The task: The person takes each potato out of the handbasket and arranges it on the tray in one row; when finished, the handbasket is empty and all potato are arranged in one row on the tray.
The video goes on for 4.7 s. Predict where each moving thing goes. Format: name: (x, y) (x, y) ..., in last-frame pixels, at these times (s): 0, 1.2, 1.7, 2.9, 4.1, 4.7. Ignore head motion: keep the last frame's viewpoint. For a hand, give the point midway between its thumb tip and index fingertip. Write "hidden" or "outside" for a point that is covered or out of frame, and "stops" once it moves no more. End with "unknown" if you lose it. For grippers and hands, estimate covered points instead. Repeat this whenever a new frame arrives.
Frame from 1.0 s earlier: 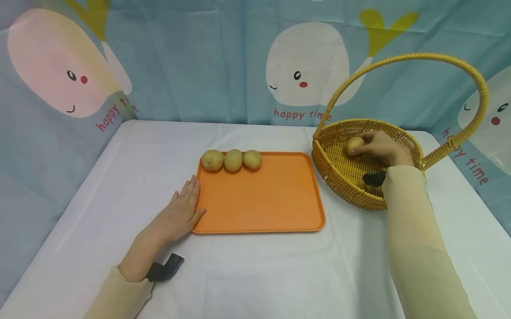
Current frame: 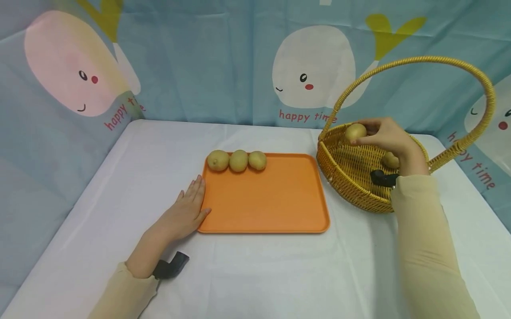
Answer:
yellow-brown potato: (355, 134) (322, 143) (285, 154) (277, 162) stops
right hand: (350, 132) (315, 145) (278, 156) (272, 161) stops

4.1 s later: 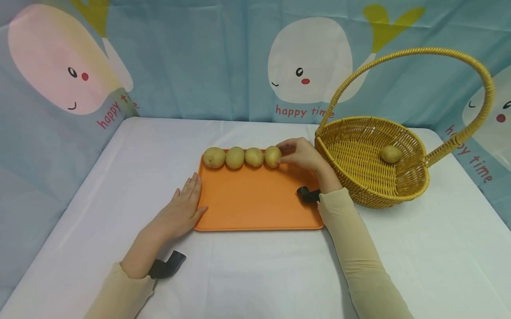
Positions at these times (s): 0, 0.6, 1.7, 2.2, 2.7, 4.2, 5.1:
yellow-brown potato: (390, 154) (390, 154) (390, 154) (390, 154) (390, 154) (371, 158) (364, 154)
right hand: (271, 155) (270, 155) (302, 133) (343, 122) (376, 121) (366, 155) (359, 151)

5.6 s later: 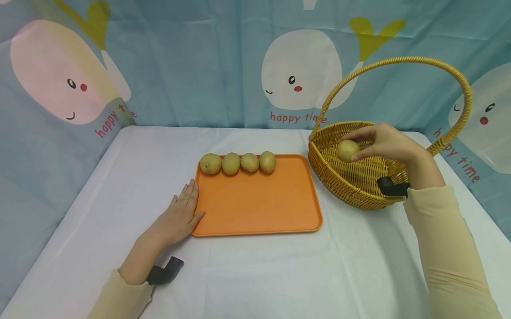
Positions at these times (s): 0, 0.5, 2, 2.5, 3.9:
yellow-brown potato: (347, 151) (329, 153) (285, 172) (284, 166) (284, 164)
right hand: (343, 150) (324, 153) (280, 170) (281, 165) (282, 161)

